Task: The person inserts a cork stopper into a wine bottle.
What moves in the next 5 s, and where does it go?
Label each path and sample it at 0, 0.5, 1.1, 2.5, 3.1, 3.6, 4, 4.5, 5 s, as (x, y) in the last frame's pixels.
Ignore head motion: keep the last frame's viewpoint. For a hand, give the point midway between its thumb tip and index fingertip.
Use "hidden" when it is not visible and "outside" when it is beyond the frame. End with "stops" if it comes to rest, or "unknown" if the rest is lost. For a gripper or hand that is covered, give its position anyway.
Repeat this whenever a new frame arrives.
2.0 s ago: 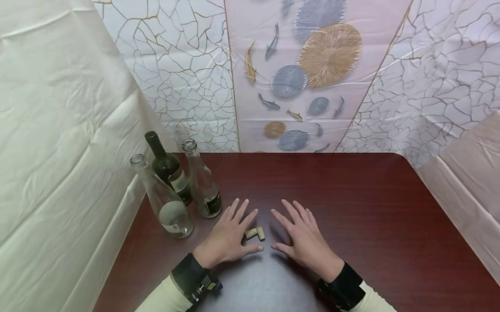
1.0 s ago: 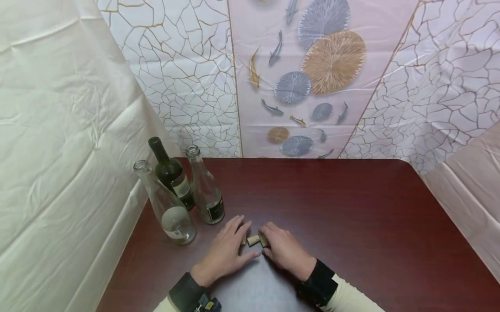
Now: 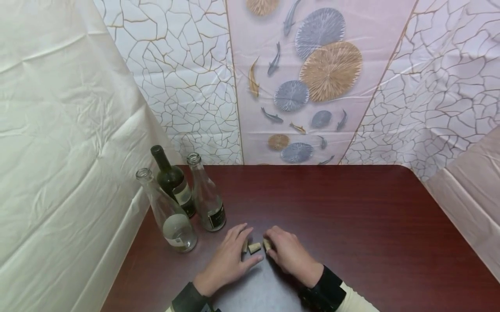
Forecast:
tan cork stopper: (267, 244) (268, 242) (262, 240) (255, 235) (257, 238) (259, 241) (261, 243) stops

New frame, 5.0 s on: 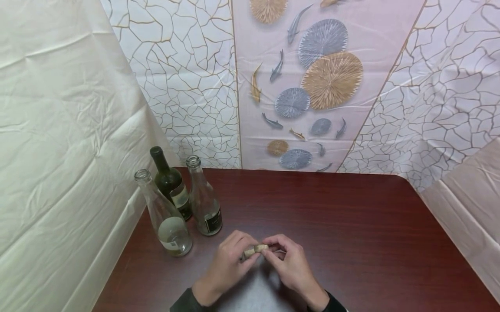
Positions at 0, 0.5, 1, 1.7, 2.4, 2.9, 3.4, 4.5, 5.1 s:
clear glass bottle with dark label: (204, 200) (204, 200) (204, 200) (203, 200) (203, 199) (204, 199) (206, 199) (229, 201) (238, 203)
left hand: (263, 248) (237, 212) (212, 189) (202, 177) (202, 174) (203, 175) (206, 175) (232, 178) (243, 180)

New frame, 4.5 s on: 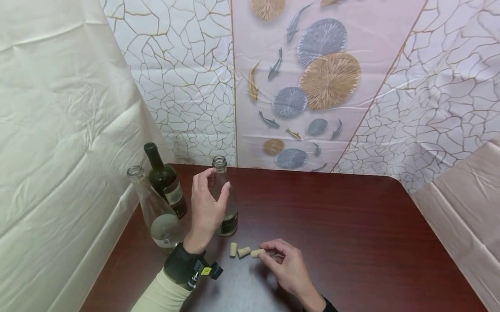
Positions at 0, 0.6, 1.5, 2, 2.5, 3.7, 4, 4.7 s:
clear glass bottle with dark label: (224, 200) (234, 202) (247, 203) (254, 204) stops
tan cork stopper: (258, 253) (260, 253) (264, 253) (266, 252) (268, 252) (274, 201) (274, 192) (272, 168)
left hand: (228, 177) (238, 179) (253, 181) (260, 183) (264, 184) stops
right hand: (264, 251) (267, 250) (271, 250) (272, 250) (273, 246) (277, 199) (276, 191) (275, 163)

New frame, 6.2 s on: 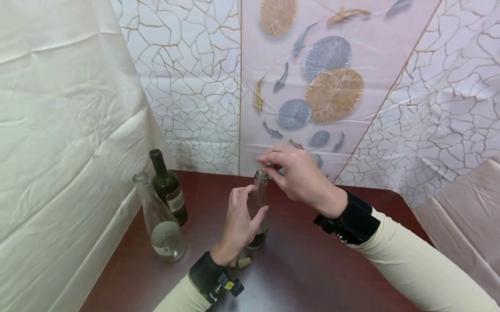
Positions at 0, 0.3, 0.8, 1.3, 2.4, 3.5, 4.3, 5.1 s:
clear glass bottle with dark label: (258, 213) (258, 214) (258, 213) (258, 213) (259, 212) (258, 211) (277, 209) (295, 208)
tan cork stopper: (263, 169) (262, 170) (261, 171) (262, 170) (261, 170) (263, 169) (286, 168) (307, 168)
left hand: (267, 196) (267, 197) (266, 196) (267, 197) (267, 196) (266, 196) (287, 195) (305, 196)
right hand: (266, 166) (264, 169) (263, 170) (263, 169) (265, 167) (279, 176) (307, 190) (311, 198)

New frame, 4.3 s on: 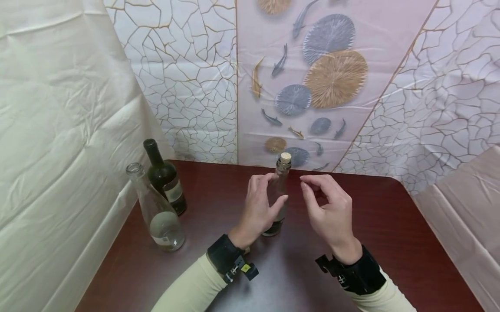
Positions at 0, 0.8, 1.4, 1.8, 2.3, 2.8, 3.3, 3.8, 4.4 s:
clear glass bottle with dark label: (276, 199) (294, 198) (290, 197) stops
tan cork stopper: (285, 159) (307, 158) stops
left hand: (286, 186) (305, 186) (252, 200) (225, 223) (223, 227) (222, 228) (223, 227) stops
right hand: (306, 181) (311, 189) (282, 214) (272, 233) (267, 235) (246, 242) (242, 248) (242, 249) (240, 246)

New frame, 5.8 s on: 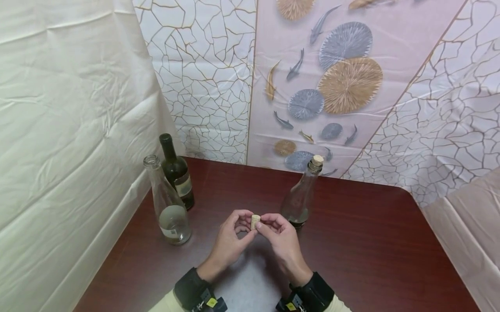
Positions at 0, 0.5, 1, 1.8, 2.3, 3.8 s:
left hand: (259, 223) (255, 221) (252, 218) (255, 223) (245, 215) (163, 183)

